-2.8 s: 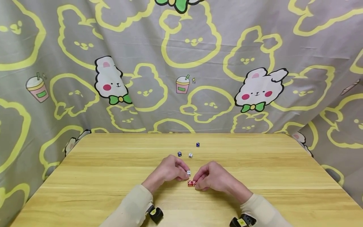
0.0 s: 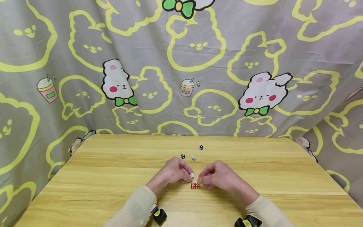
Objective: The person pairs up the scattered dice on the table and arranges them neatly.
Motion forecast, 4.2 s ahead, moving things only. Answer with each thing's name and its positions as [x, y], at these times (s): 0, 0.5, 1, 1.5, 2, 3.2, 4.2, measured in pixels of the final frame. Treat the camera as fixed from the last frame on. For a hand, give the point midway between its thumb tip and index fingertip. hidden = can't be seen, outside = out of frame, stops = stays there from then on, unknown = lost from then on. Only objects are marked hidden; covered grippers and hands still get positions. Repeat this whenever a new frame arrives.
right hand: [198, 182] [201, 169] [198, 159] [197, 157] stops

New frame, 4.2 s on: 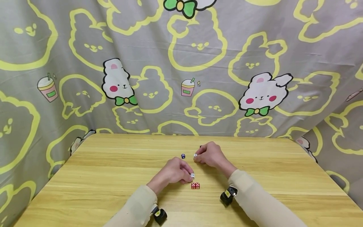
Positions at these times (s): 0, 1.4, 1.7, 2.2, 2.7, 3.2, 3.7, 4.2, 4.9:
white die: [196, 155] [198, 173] [197, 174] stops
right hand: [195, 159] [199, 177] stops

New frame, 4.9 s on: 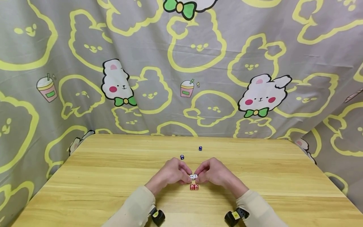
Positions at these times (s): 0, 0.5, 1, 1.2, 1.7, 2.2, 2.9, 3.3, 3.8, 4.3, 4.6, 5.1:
blue die: [182, 157] [182, 157] [182, 157] [182, 157] [182, 157] [183, 157] [182, 157] [183, 157] [185, 160] [190, 167] stops
left hand: [192, 180] [190, 176] [186, 163] [184, 159] [181, 154] [182, 157] [183, 159] [183, 160] [186, 163] [191, 169] stops

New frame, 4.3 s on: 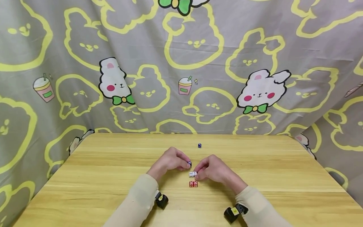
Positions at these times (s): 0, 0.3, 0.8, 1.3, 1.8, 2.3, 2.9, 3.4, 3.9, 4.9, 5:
right hand: [195, 178] [195, 178] [195, 178] [195, 178] [196, 178] [195, 178] [196, 178] [195, 177] [198, 165] [204, 147] [204, 147]

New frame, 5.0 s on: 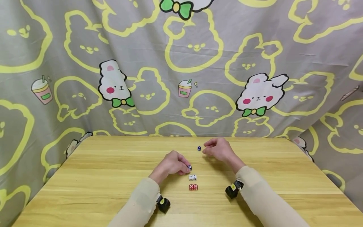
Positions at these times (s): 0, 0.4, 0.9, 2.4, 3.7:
blue die: [199, 148] [199, 148] [199, 148] [200, 148] [195, 166]
right hand: [204, 150] [201, 150] [200, 150] [200, 150] [195, 168]

